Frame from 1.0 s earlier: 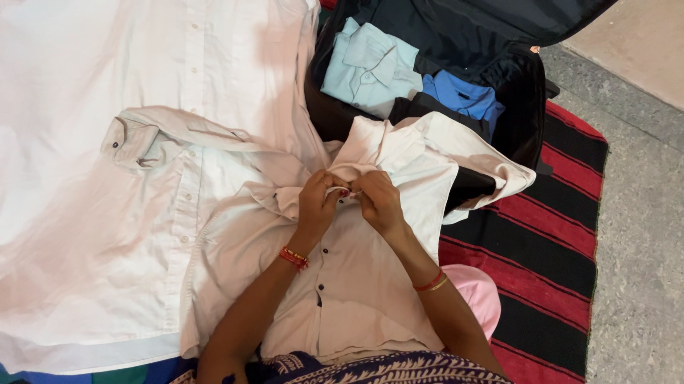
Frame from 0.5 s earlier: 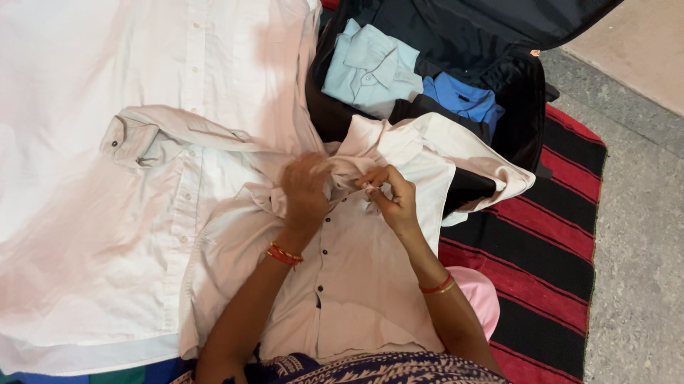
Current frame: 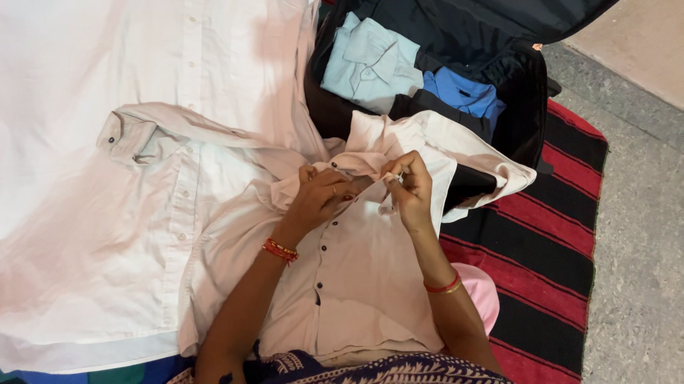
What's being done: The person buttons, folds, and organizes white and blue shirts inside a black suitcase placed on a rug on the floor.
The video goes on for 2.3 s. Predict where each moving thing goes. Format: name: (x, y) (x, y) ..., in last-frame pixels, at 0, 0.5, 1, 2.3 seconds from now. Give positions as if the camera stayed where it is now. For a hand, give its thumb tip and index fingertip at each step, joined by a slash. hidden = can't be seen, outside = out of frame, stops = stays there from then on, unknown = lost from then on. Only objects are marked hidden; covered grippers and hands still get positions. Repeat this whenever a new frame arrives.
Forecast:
left hand: (348, 195)/(351, 194) (344, 187)/(344, 189) (346, 188)/(348, 188) (344, 187)/(343, 178)
right hand: (388, 173)/(394, 171) (346, 211)/(346, 172) (360, 188)/(361, 183) (354, 191)/(352, 184)

